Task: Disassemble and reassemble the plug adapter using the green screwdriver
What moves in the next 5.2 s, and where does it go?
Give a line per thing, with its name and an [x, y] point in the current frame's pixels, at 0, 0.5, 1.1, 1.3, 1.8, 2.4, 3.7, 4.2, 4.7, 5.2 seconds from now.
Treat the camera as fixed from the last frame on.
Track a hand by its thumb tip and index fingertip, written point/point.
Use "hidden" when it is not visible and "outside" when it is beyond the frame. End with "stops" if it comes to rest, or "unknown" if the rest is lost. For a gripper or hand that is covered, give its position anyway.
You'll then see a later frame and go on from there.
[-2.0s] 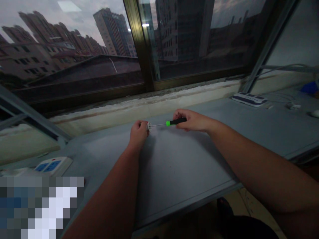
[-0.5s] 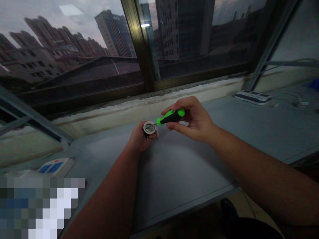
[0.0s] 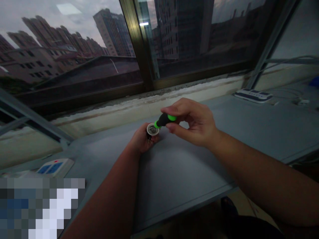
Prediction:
white and dark plug adapter: [152, 131] [149, 128] [146, 129] [146, 129] [146, 128] [165, 132] [171, 134] [169, 134] [168, 133] hidden
green and black screwdriver: [159, 122] [168, 120] [164, 125] [165, 126] [171, 120] [179, 117] [180, 121] [177, 121] stops
left hand: [156, 123]/[156, 127] [149, 123]/[148, 126] [146, 124]/[144, 127] [146, 124]/[144, 127] [146, 123]/[145, 126] [169, 133]/[157, 134] [170, 140]/[171, 132] [171, 139]/[171, 124] [167, 137]/[167, 125] unknown
right hand: [168, 131]/[166, 118] [173, 122]/[172, 117] [169, 128]/[169, 127] [168, 129]/[169, 128] [175, 122]/[177, 121] [180, 119]/[184, 121] [182, 124]/[184, 123] [179, 122]/[181, 120] [179, 123]/[181, 121] [179, 124]/[182, 123]

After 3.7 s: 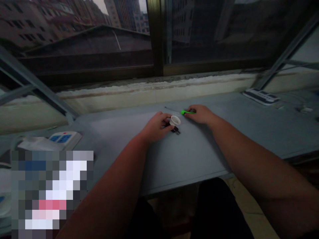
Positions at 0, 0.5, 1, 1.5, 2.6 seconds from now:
white and dark plug adapter: [174, 123] [173, 123] [172, 122] hidden [158, 122]
left hand: [173, 129]/[174, 121] [174, 128]/[176, 114] [170, 125]/[172, 114] unknown

